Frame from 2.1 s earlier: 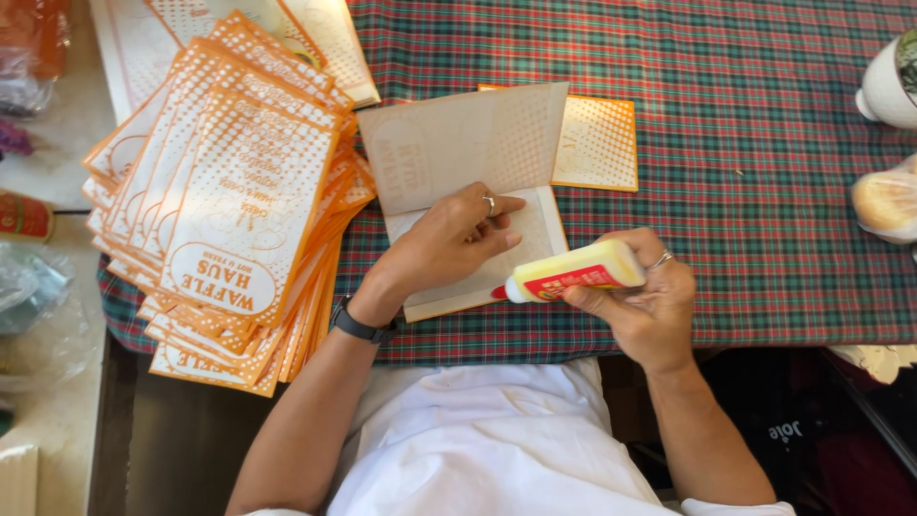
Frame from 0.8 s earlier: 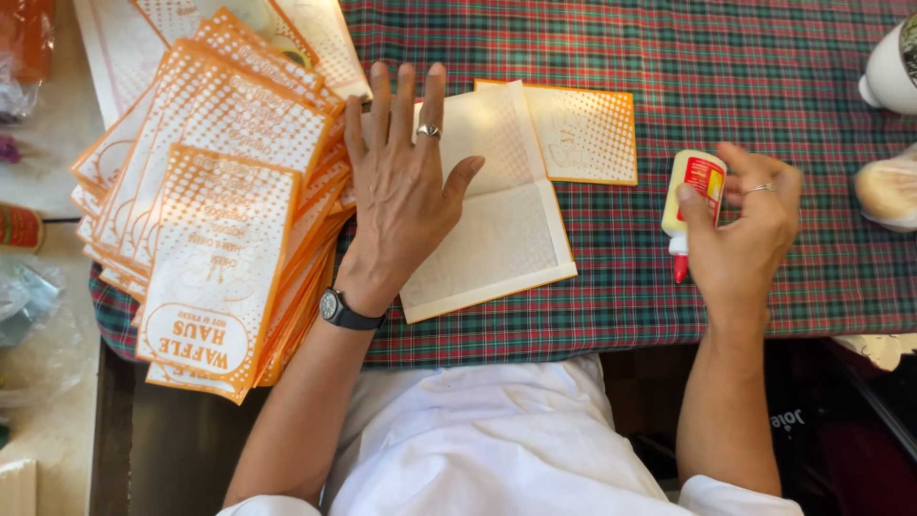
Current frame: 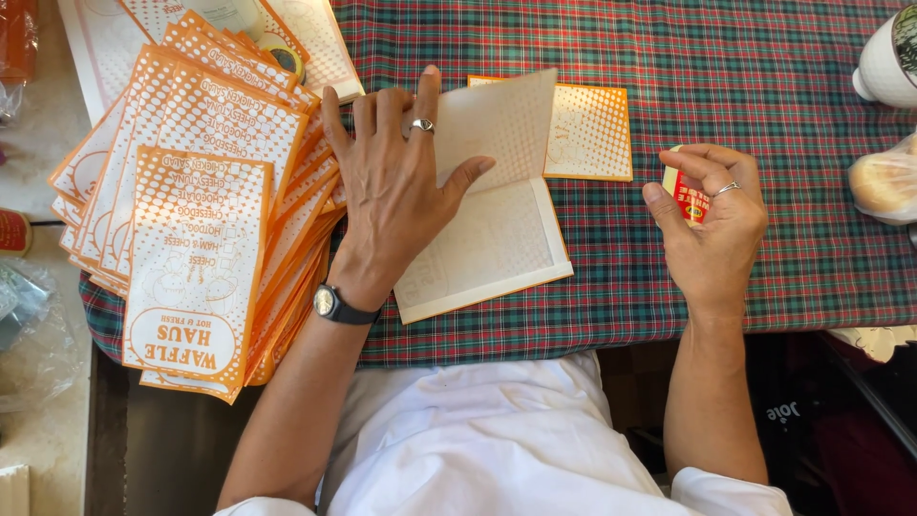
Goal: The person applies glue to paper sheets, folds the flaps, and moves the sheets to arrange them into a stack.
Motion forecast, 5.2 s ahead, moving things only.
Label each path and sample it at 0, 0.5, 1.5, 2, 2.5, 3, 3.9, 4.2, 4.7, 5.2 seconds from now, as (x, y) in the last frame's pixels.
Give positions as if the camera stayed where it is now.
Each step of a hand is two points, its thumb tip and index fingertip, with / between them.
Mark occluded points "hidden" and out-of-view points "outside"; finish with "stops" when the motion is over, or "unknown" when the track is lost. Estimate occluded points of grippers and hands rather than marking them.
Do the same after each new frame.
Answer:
orange and white Waffle Haus paper sheet: (467, 196) (499, 240) (469, 244) (472, 246) (471, 246) (470, 245) (474, 243) (474, 243) (470, 240) (458, 243)
left hand: (496, 151)/(432, 72) (527, 284)/(472, 214) (432, 306)/(448, 295) (424, 320)/(432, 286) (421, 322)/(427, 294) (419, 318)/(427, 302) (421, 317)/(433, 299) (423, 318)/(433, 300) (485, 250)/(469, 265) (486, 306)/(389, 198)
right hand: (647, 184)/(667, 155) (654, 183)/(661, 167) (558, 286)/(548, 273) (560, 282)/(551, 272) (559, 283)/(549, 273) (581, 266)/(553, 267) (563, 259)/(554, 242) (561, 260)/(554, 241) (520, 264)/(517, 192) (517, 266)/(511, 189)

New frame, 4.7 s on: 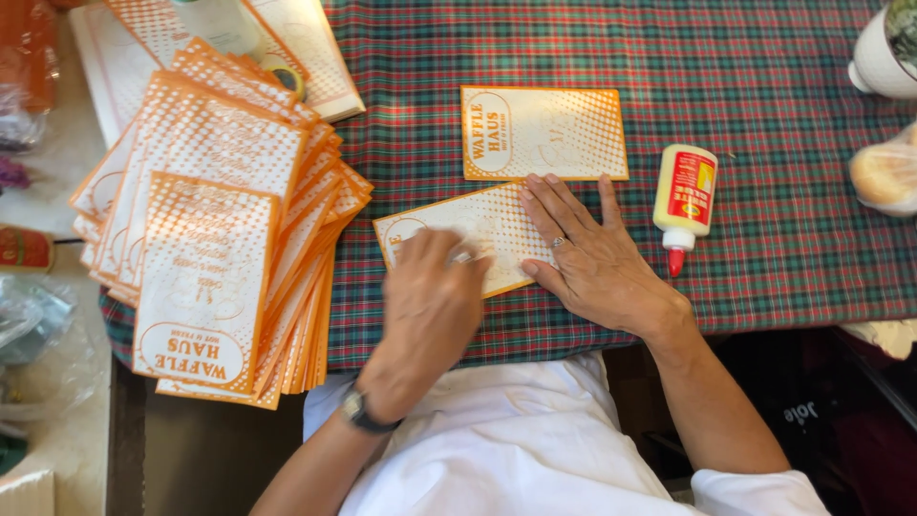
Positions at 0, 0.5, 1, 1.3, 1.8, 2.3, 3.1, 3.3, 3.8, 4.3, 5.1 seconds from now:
orange and white Waffle Haus paper sheet: (476, 244) (467, 246) (467, 260) (473, 293) (219, 200) (206, 198) stops
orange and white Waffle Haus paper sheet: (545, 133) (545, 133) (545, 133) (533, 129) (503, 170) (484, 179) (465, 185) (466, 186) (484, 225) (467, 223) (486, 223)
left hand: (490, 253)/(475, 268) (494, 307)/(395, 205) (519, 356)/(462, 241) (448, 332)/(463, 291) (184, 225)/(92, 179) (200, 208)/(164, 177) (434, 231)/(432, 207) (429, 232)/(432, 224) (427, 198)/(429, 212) (399, 193)/(402, 212) (446, 247)/(463, 229)
right hand: (526, 265)/(521, 195) (523, 268)/(514, 192) (562, 222)/(550, 166) (561, 205)/(548, 155) (542, 250)/(521, 209) (544, 240)/(534, 182) (582, 219)/(569, 187) (591, 212)/(567, 186) (578, 217)/(547, 207) (568, 246)/(524, 230) (560, 244)/(527, 226)

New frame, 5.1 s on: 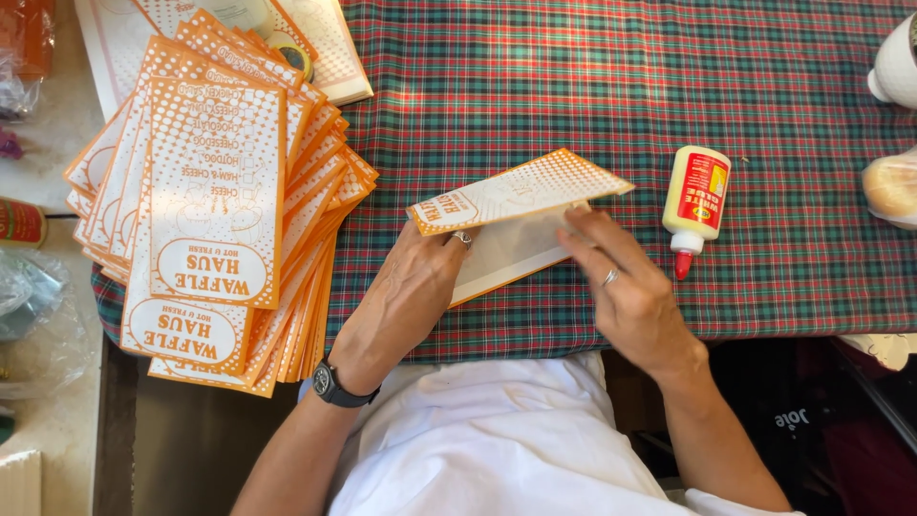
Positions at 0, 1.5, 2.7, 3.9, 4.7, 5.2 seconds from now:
left hand: (467, 252)/(485, 234) (477, 287)/(457, 251) (482, 302)/(459, 250) (480, 303)/(462, 248) (481, 303)/(509, 286) (478, 304)/(507, 287)
right hand: (585, 255)/(553, 235) (495, 331)/(473, 301) (517, 316)/(503, 278) (534, 308)/(514, 275) (579, 280)/(564, 246) (614, 248)/(612, 217)

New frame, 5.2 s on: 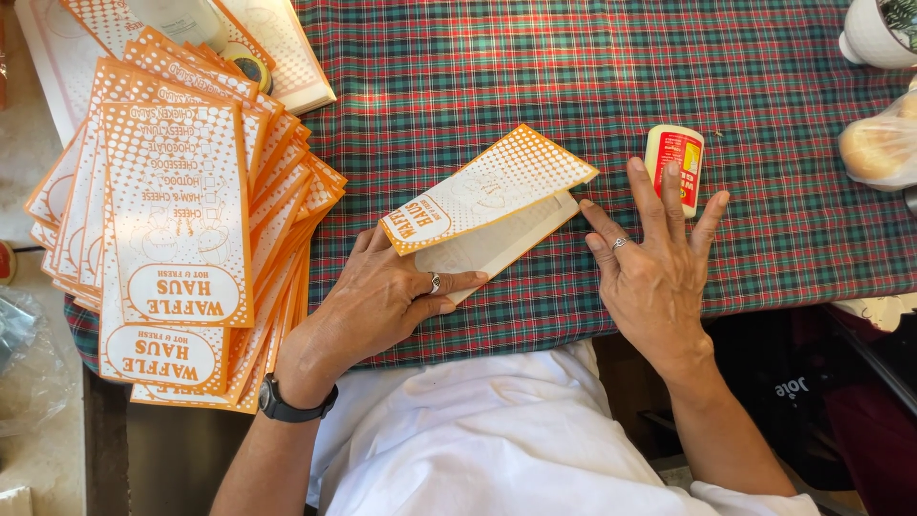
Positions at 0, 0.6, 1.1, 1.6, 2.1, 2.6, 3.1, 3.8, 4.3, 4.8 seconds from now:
white glue bottle with red tip: (673, 175) (673, 175) (673, 175) (673, 175) (673, 175) (673, 175) (673, 175) (671, 183) (656, 178) (606, 181)
orange and white Waffle Haus paper sheet: (487, 215) (482, 217) (478, 216) (476, 218) (474, 218) (473, 224) (476, 222) (465, 206) (447, 213) (446, 225)
left hand: (457, 300)/(485, 281) (449, 301)/(482, 280) (451, 302)/(466, 275) (437, 291)/(465, 275) (436, 281)/(464, 273) (462, 287)/(461, 229) (459, 287)/(469, 236) (513, 224)/(490, 182) (510, 250)/(487, 205) (514, 268)/(483, 206)
right hand: (589, 233)/(585, 201) (534, 285)/(516, 257) (481, 367)/(460, 290) (499, 325)/(508, 264) (469, 342)/(459, 301) (460, 382)/(437, 324) (568, 288)/(574, 230) (668, 185)/(733, 149) (647, 195)/(692, 156) (593, 194)/(630, 162)

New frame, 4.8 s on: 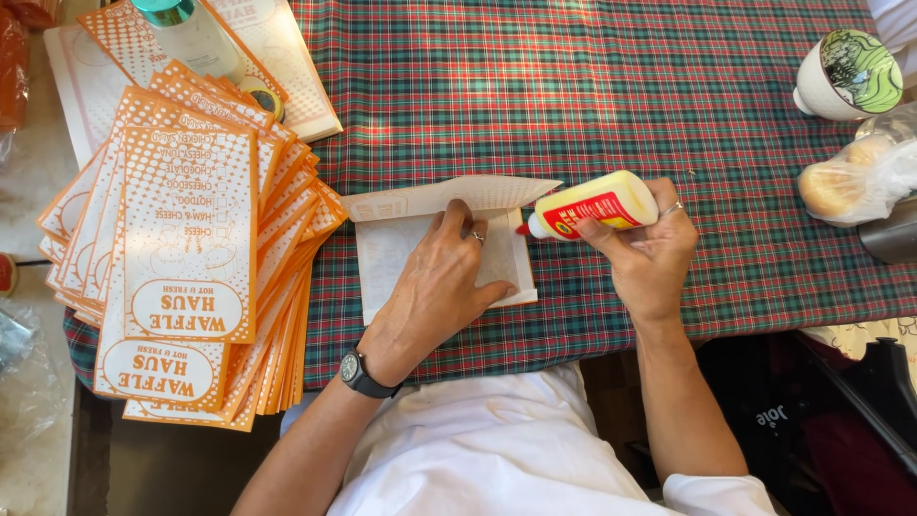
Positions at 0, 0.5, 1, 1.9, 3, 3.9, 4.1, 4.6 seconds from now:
white glue bottle with red tip: (592, 209) (599, 235) (632, 266) (475, 291) (621, 202) stops
orange and white Waffle Haus paper sheet: (444, 247) (444, 248) (450, 239) (439, 212) (442, 219) (449, 257) stops
left hand: (507, 289)/(479, 230) (516, 324)/(477, 227) (511, 304)/(481, 243) (453, 199)/(468, 230) (493, 283)/(473, 291) (416, 330)/(419, 327) (387, 323)/(415, 308) (406, 311)/(412, 304)
right hand: (581, 220)/(614, 193) (590, 247)/(618, 218) (629, 282)/(661, 253) (454, 314)/(479, 281) (620, 193)/(642, 156) (548, 287)/(543, 274) (528, 309)/(523, 297) (524, 296)/(512, 296)

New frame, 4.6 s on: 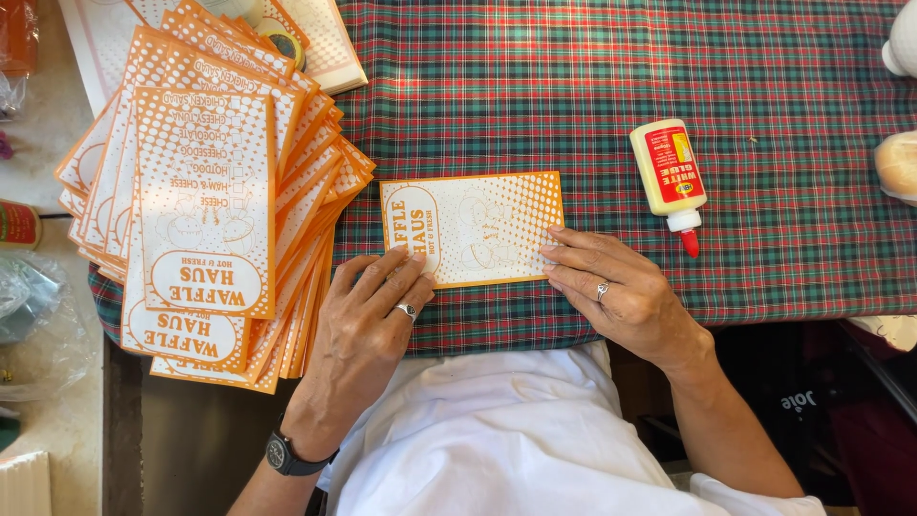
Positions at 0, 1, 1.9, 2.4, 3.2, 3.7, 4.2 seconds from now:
orange and white Waffle Haus paper sheet: (474, 231) (471, 230) (470, 224) (469, 225) (456, 277) (328, 104) (261, 174)
stack of orange and white Waffle Haus paper bags: (213, 202) (213, 202) (213, 202) (213, 202) (213, 202) (234, 189) (274, 183)
left hand: (425, 284)/(431, 278) (423, 286)/(428, 280) (563, 246)/(541, 194) (424, 211)/(368, 172) (167, 137)/(56, 106) (36, 35)/(49, 111) (205, 91)/(147, 104)
right hand: (551, 273)/(539, 273) (553, 265)/(542, 261) (556, 271)/(538, 177) (557, 269)/(543, 173) (487, 338)/(452, 293) (408, 111)/(371, 108) (340, 206)/(322, 140)

